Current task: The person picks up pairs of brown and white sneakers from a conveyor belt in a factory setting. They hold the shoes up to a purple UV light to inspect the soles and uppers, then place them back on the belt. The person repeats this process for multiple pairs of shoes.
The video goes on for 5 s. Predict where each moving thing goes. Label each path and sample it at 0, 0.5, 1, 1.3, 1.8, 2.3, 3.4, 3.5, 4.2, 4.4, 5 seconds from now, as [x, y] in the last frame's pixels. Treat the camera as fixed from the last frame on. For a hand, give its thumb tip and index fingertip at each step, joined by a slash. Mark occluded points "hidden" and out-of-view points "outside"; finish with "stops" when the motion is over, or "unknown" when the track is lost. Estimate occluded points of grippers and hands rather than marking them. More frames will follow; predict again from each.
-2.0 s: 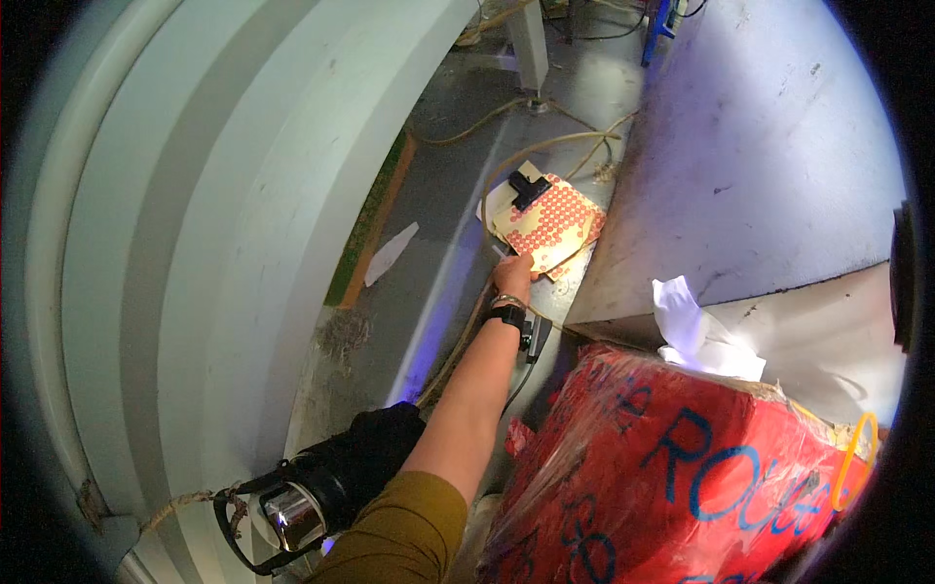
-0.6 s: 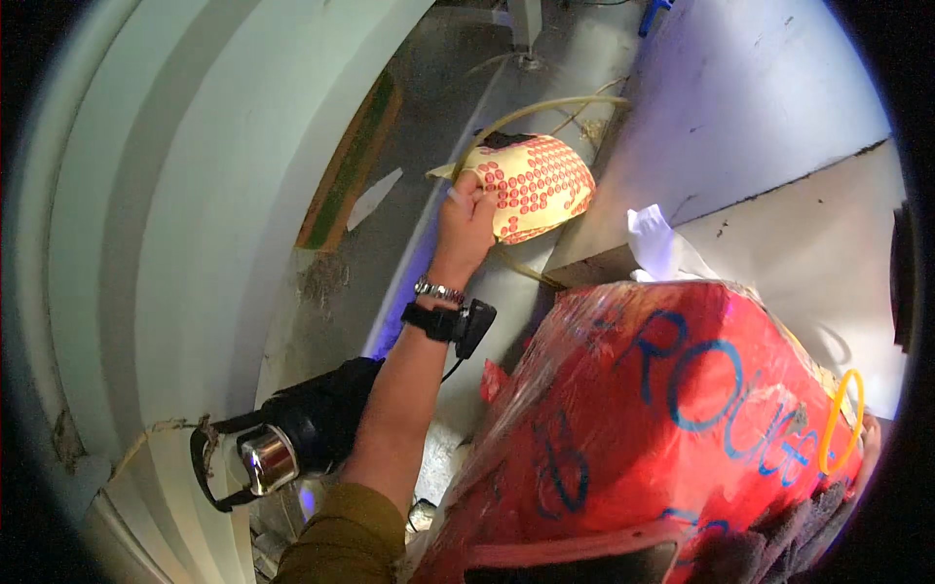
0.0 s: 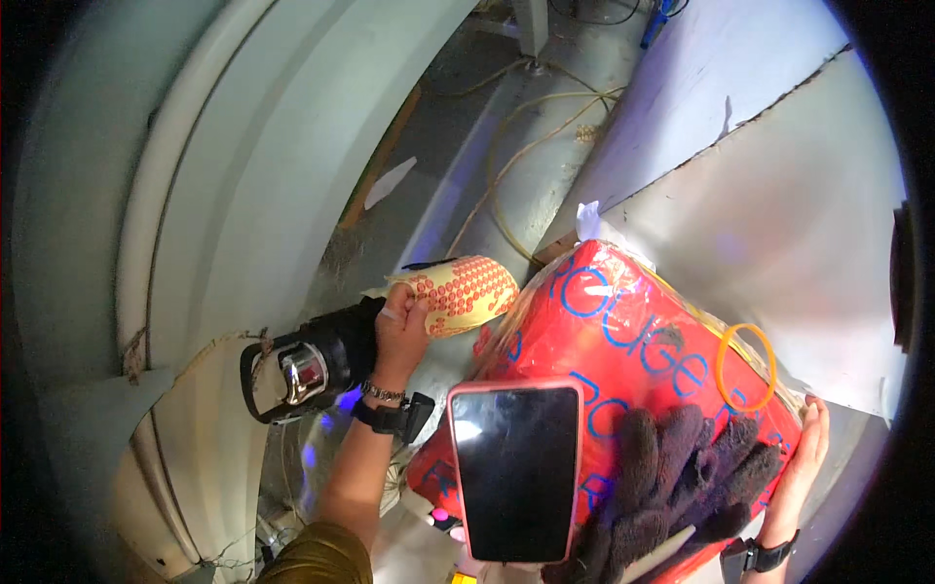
clipped yellow sheets of red stickers: [459, 293] [417, 347] [377, 434] [401, 545] outside hidden hidden hidden [685, 474] [683, 477] hidden
left hand: [421, 297]/[422, 293] [391, 377]/[390, 378] [369, 478]/[373, 476] [371, 563]/[368, 563] unknown
right hand: [814, 413]/[807, 399] [811, 400]/[799, 392] [803, 388]/[794, 380] [795, 381]/[791, 371] outside/[777, 526] unknown

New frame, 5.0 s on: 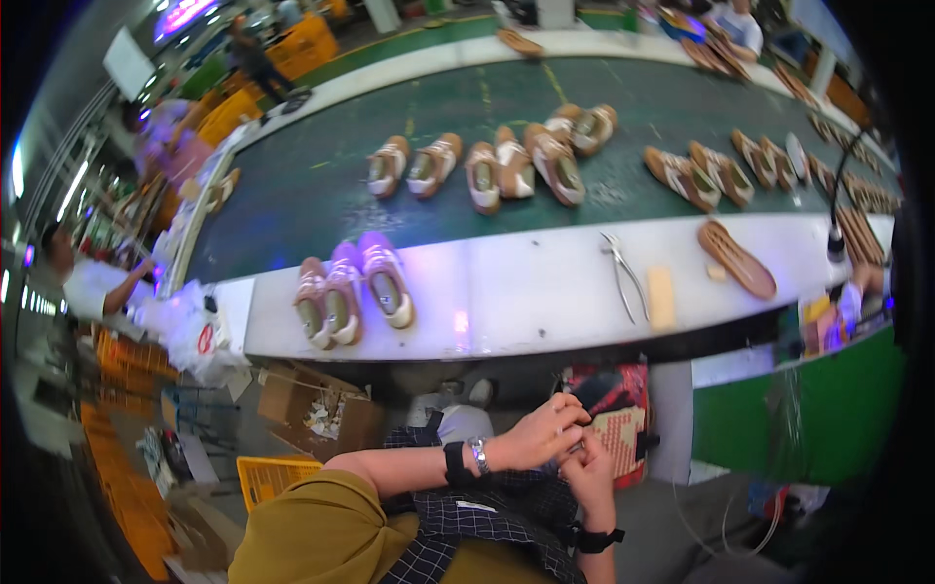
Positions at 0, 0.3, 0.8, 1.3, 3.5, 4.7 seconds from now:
brown and white sneaker: [386, 279] [386, 279] [386, 279] [405, 282] [349, 266] [369, 265]
brown and white sneaker: [387, 166] [387, 166] [387, 166] [387, 166] [372, 185] [434, 245]
left hand: [576, 434]/[584, 416] [504, 438]/[511, 411] [354, 338]/[323, 310] [357, 312]/[333, 290] [372, 312]/[353, 284] [336, 313]/[376, 273]
right hand: [559, 456]/[567, 430] [478, 438]/[477, 417] [439, 339]/[443, 345] [409, 307]/[425, 292] [383, 177]/[381, 185] [462, 264]/[466, 242]

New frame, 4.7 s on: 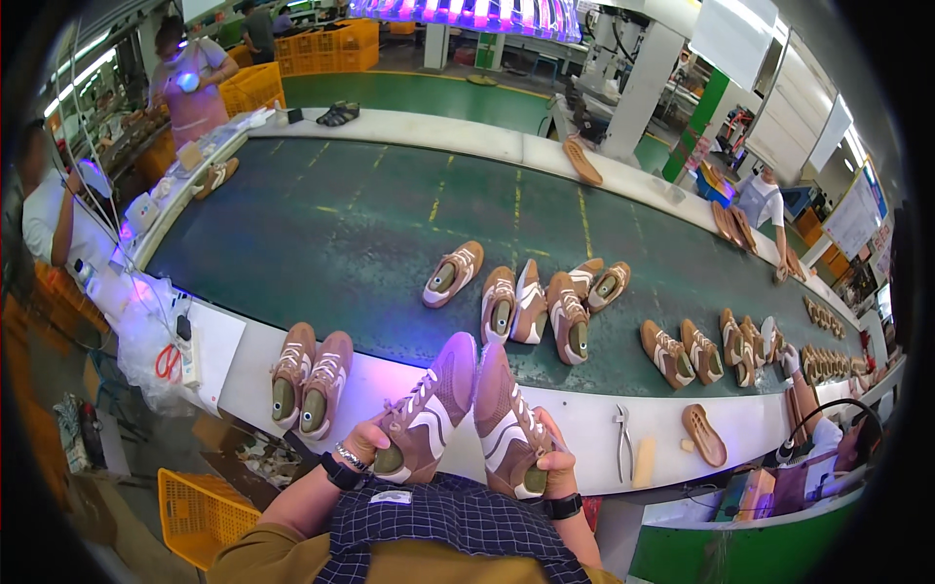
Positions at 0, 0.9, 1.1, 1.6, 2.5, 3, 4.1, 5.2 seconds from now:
brown and white sneaker: [326, 384] [326, 384] [326, 384] [326, 384] [326, 384] [326, 384] [343, 393] [377, 388]
brown and white sneaker: [428, 409] [457, 390] [446, 394] [436, 371] [349, 367] [371, 376] [415, 431] [415, 431]
brown and white sneaker: [507, 419] [538, 398] [525, 391] [517, 364] [421, 371] [453, 382] [485, 423] [454, 386]
left hand: [380, 443]/[421, 405] [413, 420]/[441, 391] [406, 427]/[430, 395] [403, 414]/[425, 374] [321, 406]/[350, 364] [355, 416]/[378, 370] [343, 427]/[322, 399] [356, 437]/[350, 391]
right hand: [543, 458]/[535, 424] [561, 431]/[553, 409] [553, 421]/[541, 402] [546, 401]/[536, 372] [461, 413]/[456, 378] [487, 417]/[484, 390] [495, 436]/[505, 418] [499, 420]/[488, 391]

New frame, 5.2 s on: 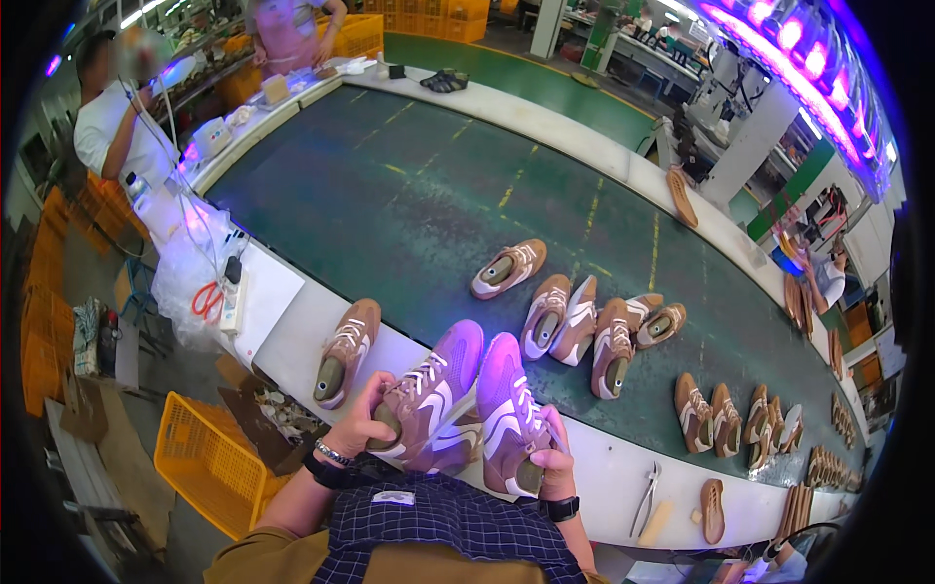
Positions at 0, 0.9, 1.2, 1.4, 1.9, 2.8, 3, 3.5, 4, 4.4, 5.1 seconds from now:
brown and white sneaker: [430, 391] [403, 390] [448, 375] [462, 366] [443, 398] [420, 361] [426, 368] [424, 370] [421, 370] [419, 372] [433, 371]
brown and white sneaker: [510, 415] [506, 421] [527, 398] [550, 388] [504, 427] [575, 388] [559, 401] [551, 401] stops
left hand: [395, 436]/[400, 386] [388, 419]/[390, 382] [406, 435]/[423, 357] [412, 425]/[453, 360] [409, 440]/[441, 386] [399, 361]/[417, 344] [405, 368]/[417, 352] [410, 371]/[421, 357] [410, 374]/[421, 356] [409, 374]/[418, 354] [413, 368]/[428, 360]
right hand: [539, 456]/[536, 421] [537, 453]/[531, 423] [561, 438]/[555, 399] [575, 409]/[552, 367] [523, 443]/[501, 397] [602, 399]/[591, 376] [585, 409]/[576, 389] [577, 410]/[566, 393] stops

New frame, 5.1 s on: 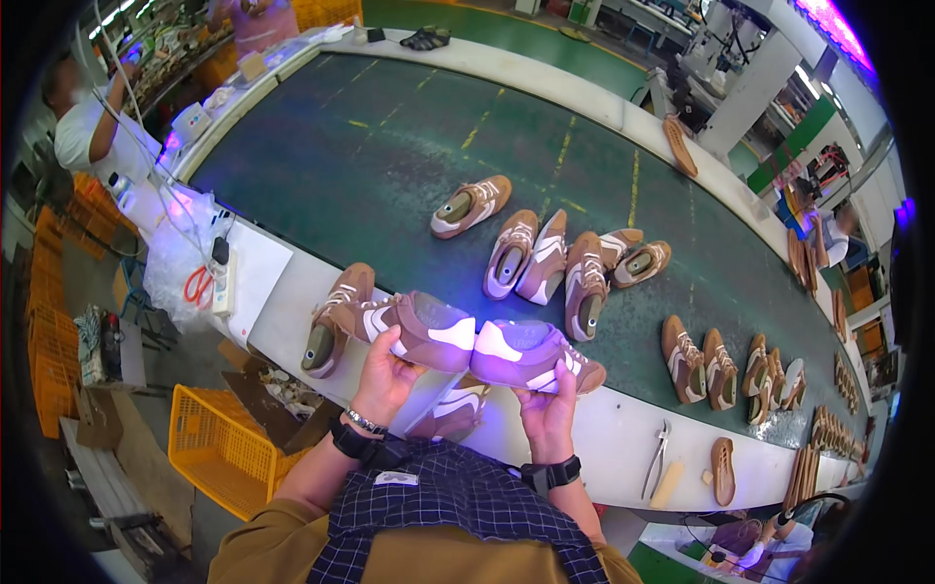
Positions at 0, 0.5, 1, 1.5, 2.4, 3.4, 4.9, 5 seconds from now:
brown and white sneaker: [415, 330] [408, 329] [419, 313] [335, 176] stops
brown and white sneaker: [451, 412] [451, 412] [451, 412] [451, 412] [471, 389] [462, 362] [479, 383] [479, 383]
brown and white sneaker: [535, 358] [556, 373] [535, 389] [532, 370] [458, 103] stops
brown and white sneaker: [470, 206] [470, 206] [470, 206] [470, 206] [468, 206] [535, 370] [545, 405] [545, 404]
left hand: [395, 328]/[411, 318] [401, 340]/[408, 315] [398, 301]/[429, 293] [374, 254]/[387, 257] [480, 428]/[465, 391] [435, 374]/[457, 361] [443, 393]/[483, 383] [443, 392]/[483, 380]
right hand: [564, 364]/[548, 348] [579, 380]/[569, 351] [565, 384]/[527, 374] [573, 359]/[524, 366] [455, 204]/[469, 208] [518, 434]/[554, 398] [563, 442]/[534, 393] [562, 441]/[534, 392]

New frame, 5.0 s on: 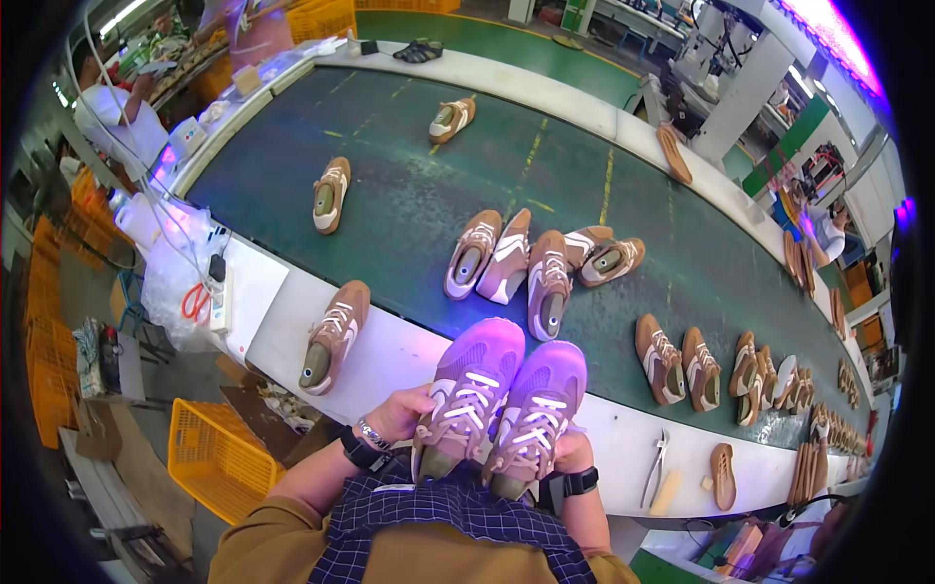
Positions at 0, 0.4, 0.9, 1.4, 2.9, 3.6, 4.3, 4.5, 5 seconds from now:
brown and white sneaker: [467, 397] [442, 368] [422, 353] [424, 354] [355, 198] stops
brown and white sneaker: [536, 416] [538, 394] [546, 379] [541, 381] [506, 176] [435, 124] stops
brown and white sneaker: [472, 254] [472, 254] [472, 254] [472, 254] [472, 254] [452, 232] [384, 347] [374, 339] [372, 349]
brown and white sneaker: [507, 258] [507, 258] [507, 258] [507, 258] [507, 258] [479, 241] [456, 226] [446, 248] [418, 337]
brown and white sneaker: [548, 285] [548, 285] [548, 285] [548, 285] [548, 285] [548, 285] [548, 285] [548, 285] [522, 269]
left hand: [433, 406]/[474, 393] [423, 372]/[444, 357] [413, 355]/[422, 342] [416, 356]/[426, 344] [426, 277]/[423, 275] [460, 266]/[440, 241] [384, 399]/[359, 367] [376, 389]/[349, 361] [440, 401]/[427, 357]
right hand: [553, 452]/[525, 404] [564, 393]/[545, 365] [568, 386]/[553, 372] [563, 385]/[548, 373] [526, 169]/[505, 173] [489, 286]/[499, 290] [451, 252]/[467, 258] [470, 274]/[464, 275] [519, 296]/[542, 288]

